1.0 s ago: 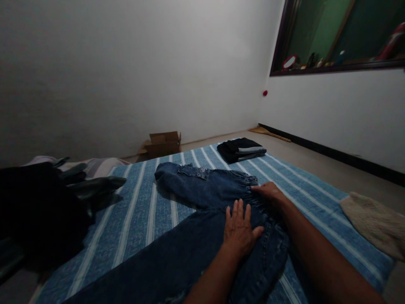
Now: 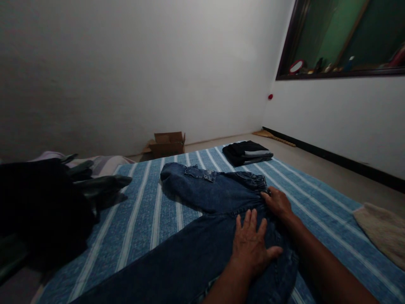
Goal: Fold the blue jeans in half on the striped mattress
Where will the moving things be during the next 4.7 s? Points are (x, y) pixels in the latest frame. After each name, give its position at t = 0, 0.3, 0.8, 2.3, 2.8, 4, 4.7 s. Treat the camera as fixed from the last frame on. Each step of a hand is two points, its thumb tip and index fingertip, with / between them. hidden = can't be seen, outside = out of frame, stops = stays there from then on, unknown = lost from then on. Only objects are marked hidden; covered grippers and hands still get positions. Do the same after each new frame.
left hand: (285, 248)/(267, 220) (291, 260)/(266, 220) (296, 269)/(271, 224) (299, 275)/(270, 221) (295, 279)/(256, 227) (295, 289)/(255, 237) (295, 290)/(255, 237)
right hand: (263, 192)/(265, 195) (267, 201)/(273, 200) (274, 206)/(276, 207) (260, 218)/(256, 209) (256, 222)/(254, 208) stops

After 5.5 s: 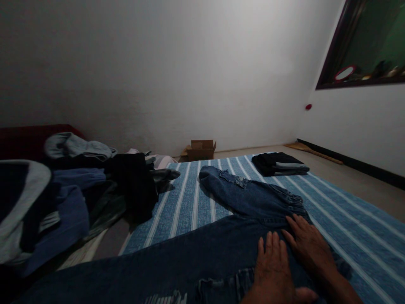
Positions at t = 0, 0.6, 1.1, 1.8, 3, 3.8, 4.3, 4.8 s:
left hand: (324, 297)/(284, 242) (326, 296)/(285, 241) (324, 294)/(284, 239) outside/(275, 251) (284, 296)/(269, 256) (214, 195)/(212, 197) (206, 178)/(212, 181) (211, 165)/(210, 165)
right hand: (285, 233)/(287, 219) (286, 232)/(287, 218) (285, 243)/(280, 231) (279, 243)/(281, 225) (235, 203)/(238, 195) (237, 207)/(240, 200) stops

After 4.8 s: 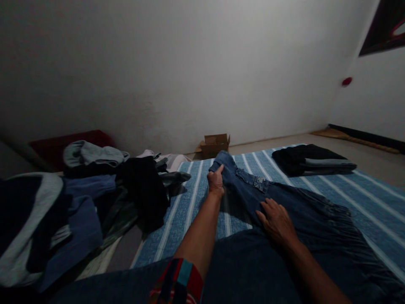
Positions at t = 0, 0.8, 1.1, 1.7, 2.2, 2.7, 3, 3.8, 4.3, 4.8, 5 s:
blue jeans: (265, 236) (266, 238) (270, 238) (269, 235) (269, 239) (271, 228) (271, 227) (280, 230) stops
left hand: (223, 165)/(222, 165) (224, 199)/(221, 193) (268, 266)/(268, 244) (267, 264)/(270, 253) (272, 268)/(271, 248) (282, 276)/(271, 238) (278, 272)/(271, 239) (276, 240)/(274, 227) (278, 242)/(275, 226) (285, 251)/(277, 230) (287, 254)/(275, 229)
right hand: (259, 212)/(260, 205) (261, 212)/(262, 204) (263, 211)/(263, 203) (265, 225)/(252, 224) (261, 219)/(259, 220) (263, 218)/(260, 217) (269, 239)/(266, 237) (278, 255)/(275, 237) (277, 262)/(281, 236) (281, 267)/(294, 240) (281, 269)/(293, 241)

